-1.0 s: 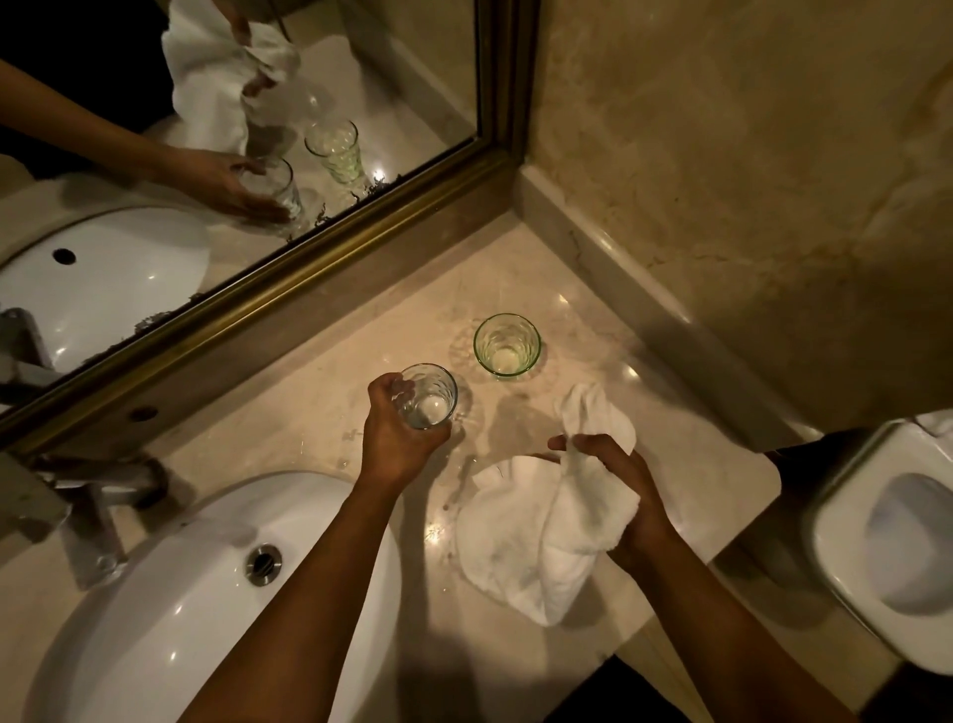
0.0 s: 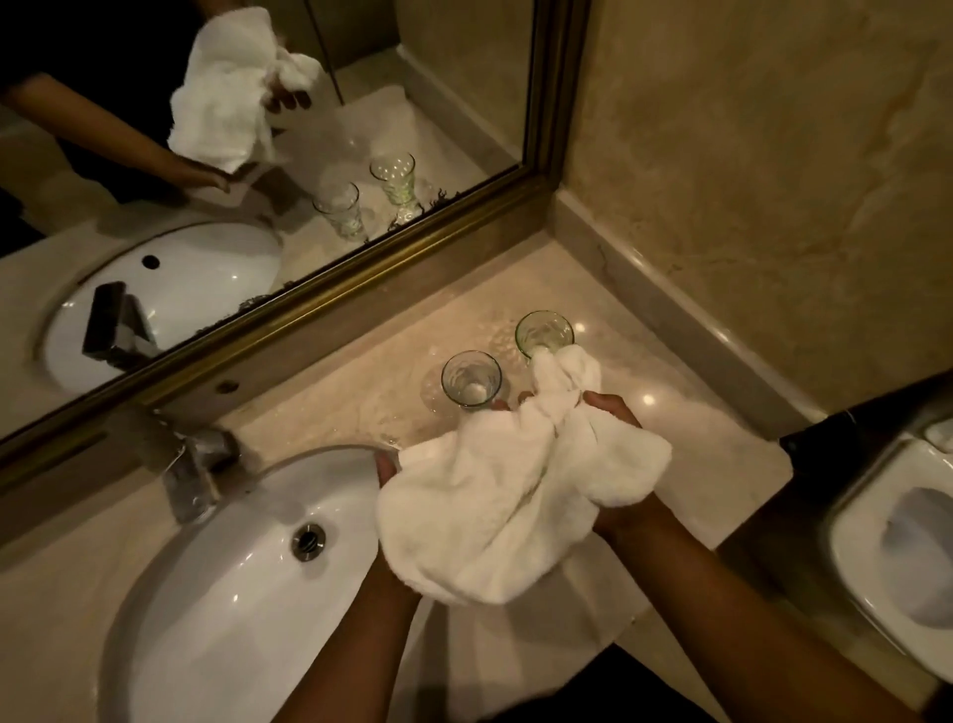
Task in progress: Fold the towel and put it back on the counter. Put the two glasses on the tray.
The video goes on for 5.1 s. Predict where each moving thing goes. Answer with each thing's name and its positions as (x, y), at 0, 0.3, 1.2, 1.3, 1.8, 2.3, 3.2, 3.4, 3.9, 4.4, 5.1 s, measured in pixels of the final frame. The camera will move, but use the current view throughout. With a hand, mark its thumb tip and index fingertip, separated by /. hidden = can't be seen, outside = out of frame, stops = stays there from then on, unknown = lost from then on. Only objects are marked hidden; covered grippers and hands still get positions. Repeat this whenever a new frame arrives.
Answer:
white towel: (514, 484) (523, 498) (579, 469) (579, 471) (576, 474) (568, 478) stops
clear blue-tinted glass: (472, 382) (472, 382) (472, 382) (472, 382) (472, 382) (472, 382) (470, 379) (451, 392) (355, 474) (219, 625) outside
green-tinted glass: (543, 335) (543, 335) (543, 335) (543, 335) (543, 335) (543, 335) (537, 340) (527, 347) (453, 415) (321, 545) outside
left hand: (407, 452)/(466, 483) (452, 513)/(469, 485) (510, 532)/(504, 493) (512, 525)/(500, 508) (502, 531)/(490, 542) (475, 431)/(433, 407) (501, 402)/(453, 355) (480, 416)/(432, 367) (388, 507)/(324, 449) (264, 647)/(184, 603) outside

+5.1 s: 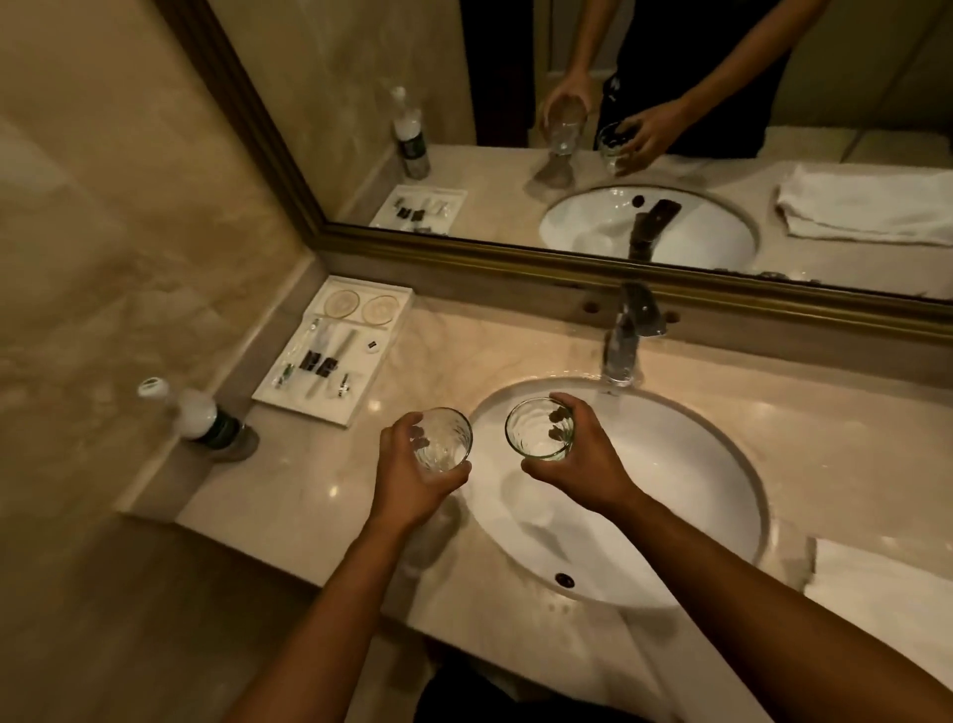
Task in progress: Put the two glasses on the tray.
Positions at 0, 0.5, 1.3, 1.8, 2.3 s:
clear blue-tinted glass: (439, 441) (319, 348) (312, 286) (331, 288) (333, 286)
green-tinted glass: (539, 429) (400, 357) (372, 293) stops
left hand: (462, 467)/(416, 414) (337, 370)/(303, 326) (331, 297)/(296, 277) (347, 298)/(314, 277) (346, 306)/(311, 274)
right hand: (517, 466)/(543, 397) (380, 387)/(416, 331) (354, 319)/(384, 276) (352, 310)/(379, 273) (346, 311)/(386, 272)

